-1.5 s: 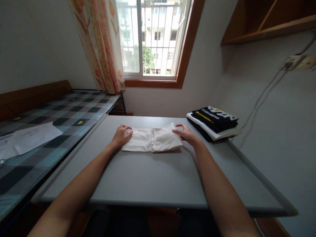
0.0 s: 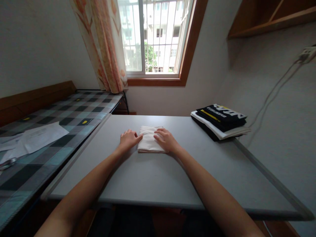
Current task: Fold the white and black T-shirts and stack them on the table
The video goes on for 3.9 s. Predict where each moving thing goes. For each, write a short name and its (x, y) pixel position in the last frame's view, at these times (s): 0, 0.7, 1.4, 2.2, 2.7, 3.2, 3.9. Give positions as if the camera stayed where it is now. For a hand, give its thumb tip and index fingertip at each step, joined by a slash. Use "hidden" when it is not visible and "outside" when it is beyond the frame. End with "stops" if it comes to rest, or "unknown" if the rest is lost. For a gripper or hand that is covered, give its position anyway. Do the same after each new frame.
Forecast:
cream-white T-shirt: (151, 140) (153, 139) (156, 130) (154, 131) stops
left hand: (143, 135)/(137, 139) (146, 136)/(143, 129) (157, 140)/(163, 138) (146, 138)/(149, 138) (144, 136)/(148, 139) (140, 133)/(146, 134) (140, 133)/(142, 139)
right hand: (154, 137)/(153, 134) (165, 133)/(163, 132) (176, 128)/(173, 125) (165, 136)/(163, 136) (162, 136)/(163, 138) stops

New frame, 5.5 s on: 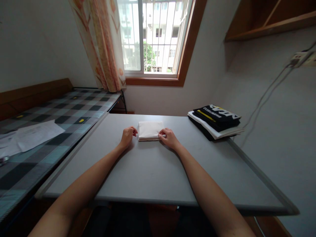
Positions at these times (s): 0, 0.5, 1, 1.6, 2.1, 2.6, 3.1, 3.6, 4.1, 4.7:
cream-white T-shirt: (151, 131) (151, 131) (151, 129) (149, 129) (208, 99) (220, 110) stops
left hand: (133, 128)/(137, 134) (133, 128)/(135, 135) (144, 140)/(146, 137) (144, 135)/(146, 132) (140, 135)/(142, 134) (140, 136)/(143, 136) (142, 136)/(144, 135) (146, 141)/(146, 131) (146, 141)/(146, 131) unknown
right hand: (159, 135)/(159, 136) (159, 135)/(159, 136) (155, 138)/(152, 135) (153, 137)/(148, 130) (210, 93)/(209, 91) (206, 115)/(207, 110) (176, 129)/(178, 125) (168, 136)/(170, 129) unknown

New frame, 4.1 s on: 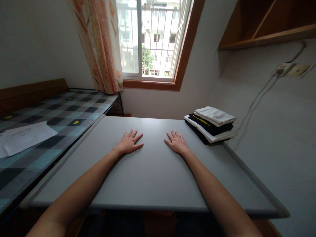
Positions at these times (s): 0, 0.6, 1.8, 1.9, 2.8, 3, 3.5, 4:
cream-white T-shirt: (215, 116) (215, 116) (207, 114) (206, 112) (161, 128) (157, 130) (144, 129) (152, 121)

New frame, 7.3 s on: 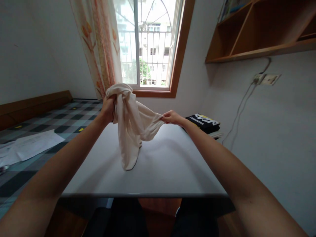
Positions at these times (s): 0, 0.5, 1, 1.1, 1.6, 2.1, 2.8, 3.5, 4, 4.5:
cream-white T-shirt: (132, 120) (134, 119) (137, 122) (141, 130) (116, 120) (114, 137) (105, 134) stops
black T-shirt with white and yellow print: (203, 122) (203, 122) (203, 122) (203, 122) (203, 122) (198, 121) (158, 112) (147, 140) (150, 146) (151, 144)
left hand: (118, 91)/(120, 94) (115, 87)/(119, 92) (138, 98)/(138, 100) (147, 114)/(148, 109) (113, 107)/(117, 96) (119, 143)/(118, 134) (148, 135)/(148, 128) (142, 127)/(146, 127) (145, 130)/(146, 130) (132, 125)/(130, 126)
right hand: (157, 120)/(159, 121) (163, 119)/(165, 121) (150, 114)/(147, 115) (149, 111)/(148, 111) (181, 119)/(181, 119) (202, 127)/(202, 126) (173, 96)/(172, 98) (168, 123)/(170, 126) (156, 128)/(155, 129) (165, 131)/(170, 137)

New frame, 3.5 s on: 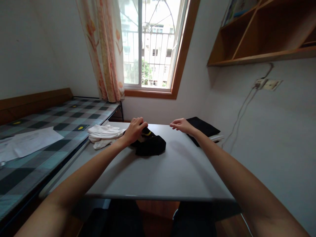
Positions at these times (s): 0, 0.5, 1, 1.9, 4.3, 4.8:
black T-shirt with white and yellow print: (148, 142) (151, 149) (152, 146) (141, 132) (112, 133) (112, 133)
plain black T-shirt: (203, 126) (203, 126) (203, 126) (203, 126) (157, 126) (159, 141)
left hand: (143, 127)/(146, 128) (145, 131)/(146, 131) (133, 126)/(131, 126) (109, 113)/(109, 116) (148, 128)/(149, 129) (159, 126)/(160, 120)
right hand: (168, 125)/(171, 128) (157, 129)/(155, 131) (165, 133)/(170, 138) (203, 112)/(201, 117) (175, 104)/(172, 106) (163, 127)/(161, 125)

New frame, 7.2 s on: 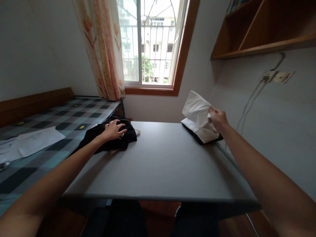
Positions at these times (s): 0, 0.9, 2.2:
plain black T-shirt: (105, 138) (99, 143) (99, 143)
larger white T-shirt: (200, 117) (160, 141) (142, 128)
left hand: (126, 129)/(126, 126) (153, 122)/(152, 123) (137, 80)/(135, 92)
right hand: (208, 108)/(207, 112) (207, 105)/(207, 112) (194, 144)/(193, 141)

